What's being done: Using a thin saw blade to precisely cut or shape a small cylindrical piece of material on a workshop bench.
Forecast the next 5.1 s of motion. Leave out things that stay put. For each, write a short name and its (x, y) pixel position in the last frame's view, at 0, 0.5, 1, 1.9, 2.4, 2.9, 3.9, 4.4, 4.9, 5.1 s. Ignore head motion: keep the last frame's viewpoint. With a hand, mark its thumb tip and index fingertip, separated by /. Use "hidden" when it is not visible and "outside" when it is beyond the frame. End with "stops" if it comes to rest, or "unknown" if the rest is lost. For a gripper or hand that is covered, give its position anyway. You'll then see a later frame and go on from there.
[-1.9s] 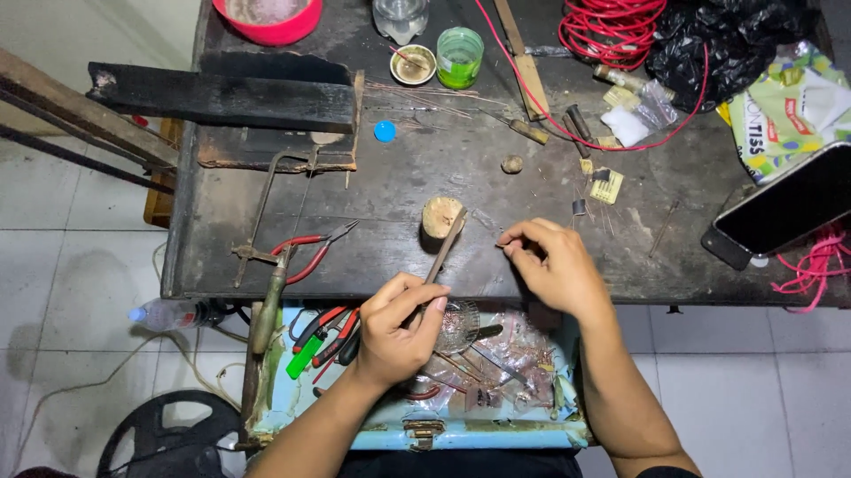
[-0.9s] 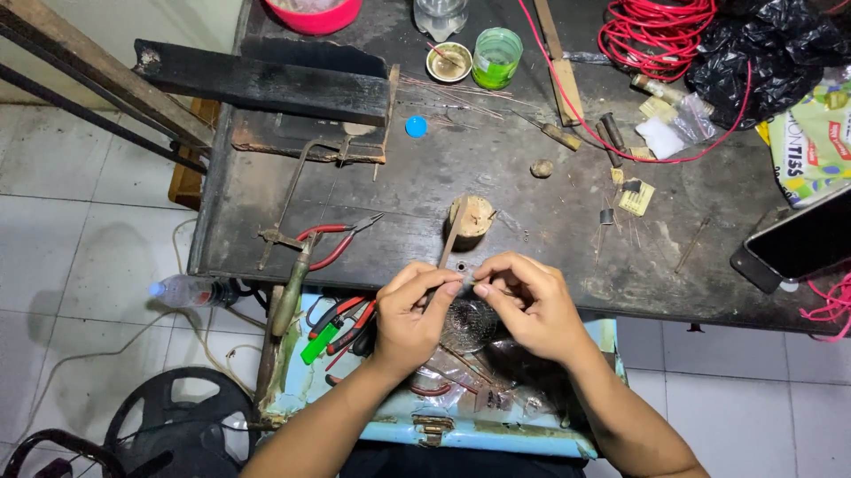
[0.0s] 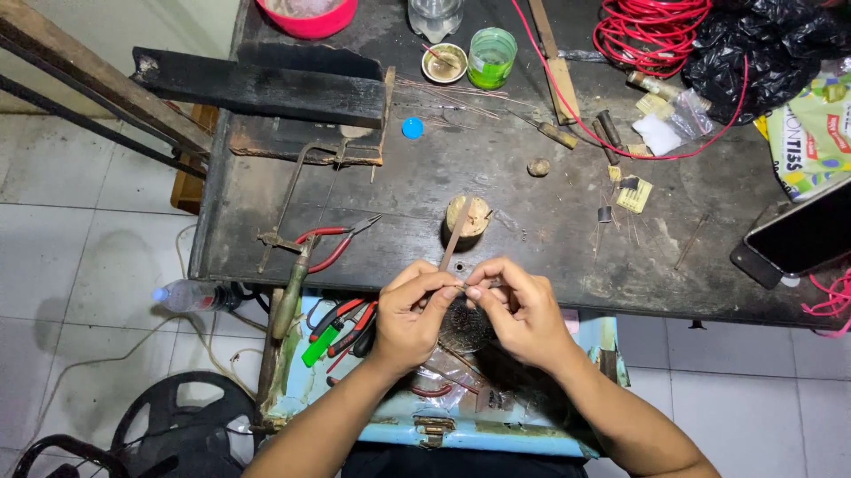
flat metal hand file: (452, 243) (455, 243) (446, 257) (457, 256) (459, 249) (456, 245) (464, 229) (460, 255) (466, 228) (467, 234)
tiny metal wire piece: (463, 285) (464, 284) (476, 238) stops
left hand: (457, 284)/(465, 282) (456, 282)/(466, 283) (430, 294)/(440, 267) (441, 299)/(445, 268) (442, 291)/(450, 263) (441, 288)/(449, 260) (451, 262)/(461, 237) (445, 297)/(457, 273) (448, 272)/(461, 249) (451, 275)/(464, 252)
right hand: (473, 287)/(469, 285) (475, 285)/(467, 281) (488, 244)/(486, 241) (485, 240)/(481, 237) stops

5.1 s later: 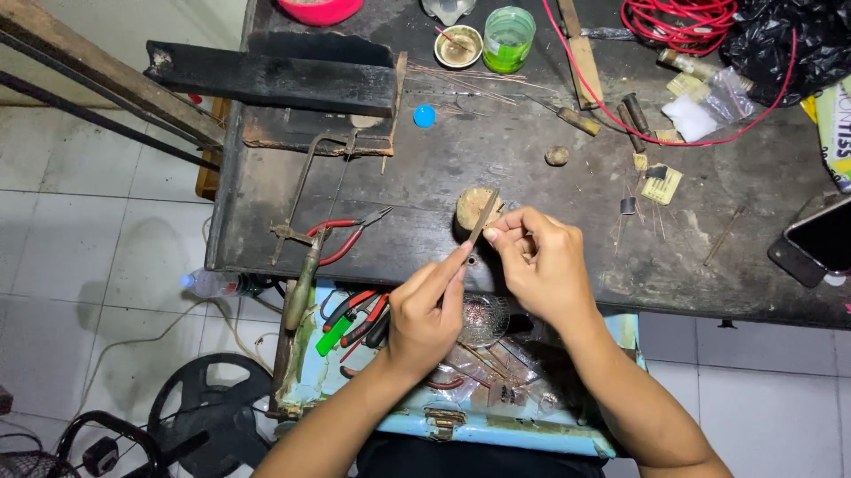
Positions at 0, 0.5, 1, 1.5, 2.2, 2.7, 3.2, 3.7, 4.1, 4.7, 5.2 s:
flat metal hand file: (476, 230) (468, 213) (441, 219) (510, 271) (474, 241) (469, 244) (456, 232) (446, 227) (460, 224) stops
tiny metal wire piece: hidden hidden hidden hidden (545, 225) (541, 230) (477, 270) (466, 265) (472, 273) stops
left hand: (460, 272)/(473, 248) (460, 241)/(472, 217) (446, 262)/(455, 262) (472, 312)/(486, 316) (458, 289)/(478, 284) (459, 289)/(477, 285) (467, 279)/(467, 269) (455, 268)/(461, 267) (461, 270)/(472, 269) stops
right hand: (495, 232)/(496, 234) (497, 228)/(498, 234) (516, 255)/(512, 259) (562, 232)/(558, 223) (559, 232)/(553, 224) (556, 233)/(548, 229) (492, 270)/(480, 269) (485, 272)/(472, 267) (484, 273)/(480, 273) stops

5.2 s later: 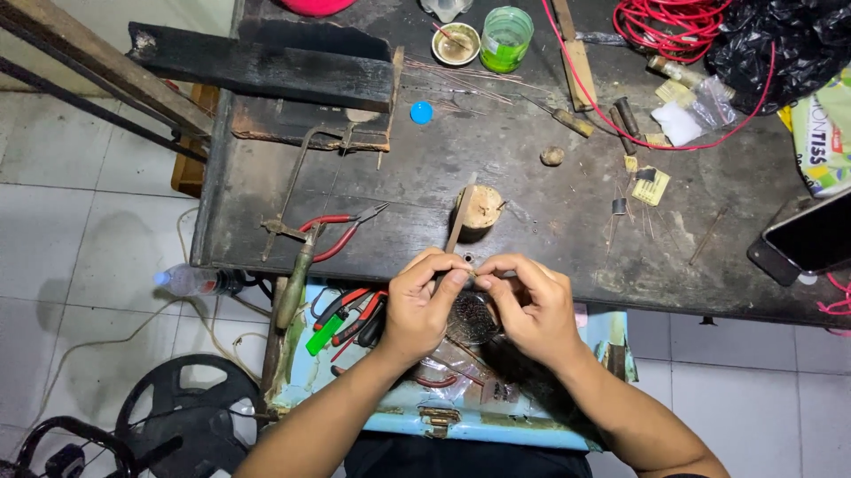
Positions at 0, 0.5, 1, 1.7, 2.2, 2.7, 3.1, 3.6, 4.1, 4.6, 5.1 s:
flat metal hand file: (460, 218) (459, 214) (465, 224) (452, 242) (460, 248) (471, 227) (464, 243) (464, 244) (472, 224) (473, 221) (464, 246)
tiny metal wire piece: (472, 275) (473, 274) (474, 284) (483, 228) stops
left hand: (463, 267)/(472, 267) (465, 266)/(470, 264) (473, 276)/(475, 280) (428, 277)/(441, 251) (440, 290)/(449, 259) (453, 268)/(464, 242) (443, 285)/(456, 259) (444, 290)/(452, 260) (455, 256)/(468, 231) (457, 254)/(469, 228) (446, 283)/(457, 257)
right hand: (485, 272)/(482, 274) (481, 274)/(477, 276) (482, 277)/(476, 287) (495, 233)/(487, 227) (492, 232)/(489, 229) (493, 229)/(488, 229) (493, 230)/(485, 229) (493, 235)/(483, 226) (494, 232)/(482, 231) (492, 233)/(482, 231) (494, 232)/(493, 235)

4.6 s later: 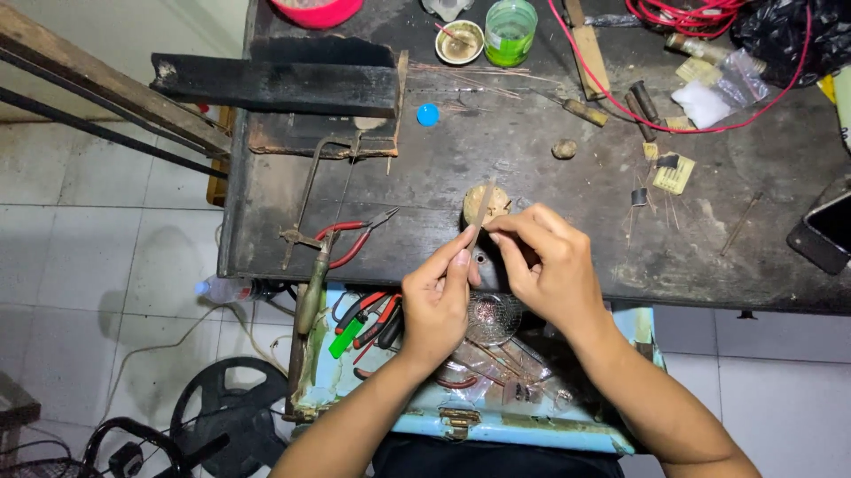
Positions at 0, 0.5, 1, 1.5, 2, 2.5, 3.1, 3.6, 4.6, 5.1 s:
flat metal hand file: (479, 220) (471, 246) (472, 252) (472, 230) (489, 214) (467, 221) (483, 273) (513, 264) (460, 231) (455, 223)
tiny metal wire piece: (485, 228) (490, 230) (489, 230) (491, 229) (494, 224) (484, 258) (566, 220) hidden hidden hidden
left hand: (464, 254)/(475, 228) (455, 284)/(465, 257) (459, 294)/(469, 272) (461, 269)/(470, 245) (472, 260)/(483, 234) (477, 260)/(480, 246) (483, 288)/(487, 291) (484, 302)/(496, 306) (475, 277)/(473, 271) (468, 270)/(474, 267)
right hand: (498, 232)/(487, 231) (500, 231)/(499, 234) (500, 232)/(501, 236) (501, 231)/(501, 238) (503, 227)/(502, 236) (499, 249)/(489, 264) (576, 226)/(577, 223) (565, 234)/(560, 225) (491, 275)/(484, 275) (487, 274)/(485, 273)

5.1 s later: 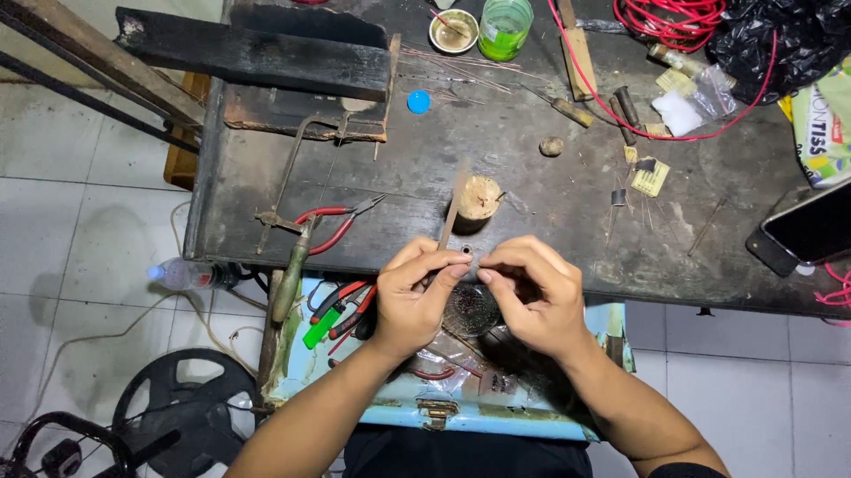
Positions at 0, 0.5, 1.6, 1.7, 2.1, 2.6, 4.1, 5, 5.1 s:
flat metal hand file: (452, 212) (462, 209) (462, 239) (467, 229) (467, 231) (469, 224) (457, 241) (483, 201) (486, 207)
tiny metal wire piece: (475, 266) (474, 266) (482, 221) stops
left hand: (463, 261)/(469, 258) (467, 262)/(476, 260) (444, 283)/(448, 250) (448, 274)/(454, 241) (449, 276)/(453, 243) (453, 262)/(464, 236) (441, 286)/(449, 256) (466, 243)/(478, 217) (470, 248)/(482, 222)
right hand: (482, 265)/(480, 264) (483, 267)/(483, 270) (491, 224)/(488, 222) (492, 225)/(488, 223) (493, 224)/(488, 222) (494, 224)/(485, 224) (494, 224)/(495, 223) (493, 223)/(494, 230) (493, 222)/(493, 231)

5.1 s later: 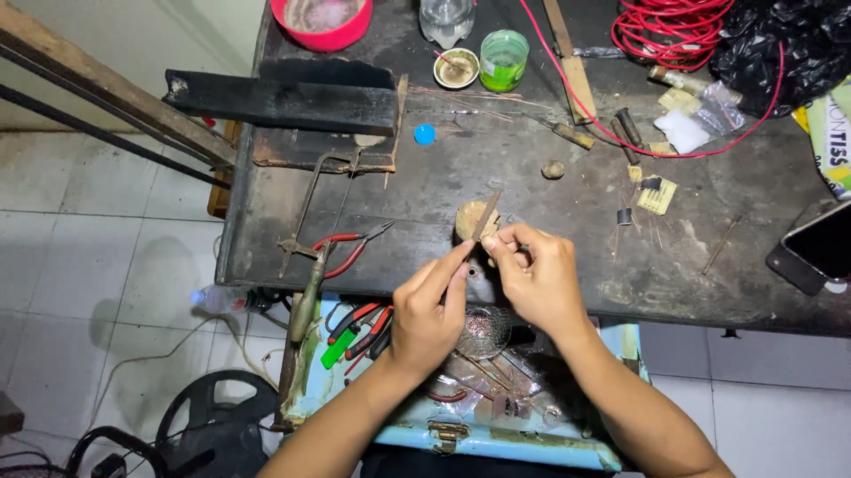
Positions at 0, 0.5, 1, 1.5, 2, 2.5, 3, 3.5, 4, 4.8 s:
flat metal hand file: (479, 228) (469, 233) (505, 280) (493, 271) (467, 247) (459, 241) (455, 231) (463, 229) (459, 259) (467, 258)
tiny metal wire piece: (483, 239) (475, 276) (541, 232) hidden hidden hidden hidden hidden hidden hidden
tiny metal wire piece: hidden hidden hidden hidden (531, 237) (474, 277) (471, 279) (474, 283) (480, 243) (482, 245)
left hand: (465, 268)/(475, 243) (468, 278)/(475, 274) (479, 318)/(488, 318) (467, 316)/(480, 312) (459, 291)/(470, 287) (463, 283)/(469, 280) (459, 276)/(468, 275) (468, 278)/(474, 277) (441, 293)/(451, 264) (449, 302)/(456, 270)
right hand: (492, 243)/(492, 251) (478, 278)/(479, 284) (552, 234)/(547, 226) (553, 240)/(548, 230) (546, 238)/(539, 234) (487, 278)/(476, 277) (486, 280)/(476, 281) (486, 286)/(483, 285) (490, 249)/(484, 246) (494, 246)/(487, 245)

